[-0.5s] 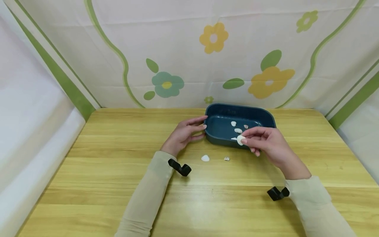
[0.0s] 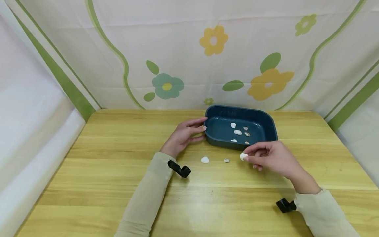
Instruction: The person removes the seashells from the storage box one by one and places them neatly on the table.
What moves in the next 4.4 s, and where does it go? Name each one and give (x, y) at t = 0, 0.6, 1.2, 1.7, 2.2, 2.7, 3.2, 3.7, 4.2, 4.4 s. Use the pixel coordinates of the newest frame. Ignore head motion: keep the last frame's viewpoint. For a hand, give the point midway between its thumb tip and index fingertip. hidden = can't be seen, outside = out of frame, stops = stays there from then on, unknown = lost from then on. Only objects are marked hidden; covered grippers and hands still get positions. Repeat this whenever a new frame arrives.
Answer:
right hand: (246, 158) (245, 165) (245, 165) (245, 164) (247, 164) (248, 164) (251, 160) (256, 153) (258, 151) (258, 151)

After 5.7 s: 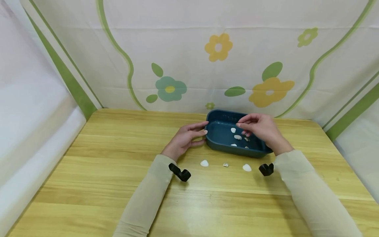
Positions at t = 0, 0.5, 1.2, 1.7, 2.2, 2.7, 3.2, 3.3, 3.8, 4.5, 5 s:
white rounded seashell: (233, 130) (233, 130) (233, 130) (232, 130) (232, 130) (232, 130) (231, 130) (231, 130) (229, 128) (227, 117) (226, 125)
right hand: (239, 124) (235, 125) (234, 130) (233, 130) (233, 131) (232, 130) (231, 131) (230, 131) (229, 128) (228, 116) (227, 124)

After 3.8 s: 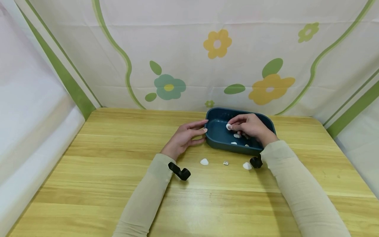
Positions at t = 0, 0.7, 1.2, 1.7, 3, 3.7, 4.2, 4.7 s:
white rounded seashell: (229, 126) (226, 115) (226, 123) (221, 140) (208, 175) stops
right hand: (229, 126) (227, 114) (227, 122) (222, 140) (207, 177) (204, 179) (203, 178) (210, 168)

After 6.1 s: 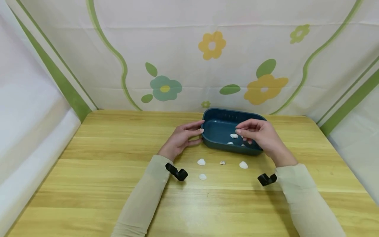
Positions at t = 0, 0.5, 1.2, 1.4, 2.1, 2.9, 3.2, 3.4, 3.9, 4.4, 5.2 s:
white oval seashell: (234, 136) (234, 136) (233, 135) (233, 135) (233, 135) (233, 132) (232, 133) (232, 132) (232, 131) (233, 128) (235, 127)

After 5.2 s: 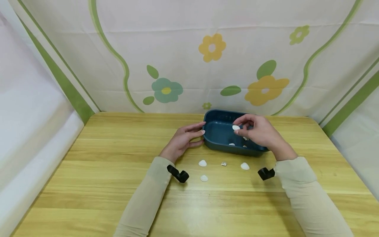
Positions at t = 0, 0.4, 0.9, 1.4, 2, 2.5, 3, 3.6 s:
white oval seashell: (236, 128) (236, 130) (236, 138) (231, 152) (226, 171) (225, 177) stops
right hand: (236, 129) (236, 132) (236, 140) (231, 155) (226, 174) (223, 180) (225, 179) (240, 163)

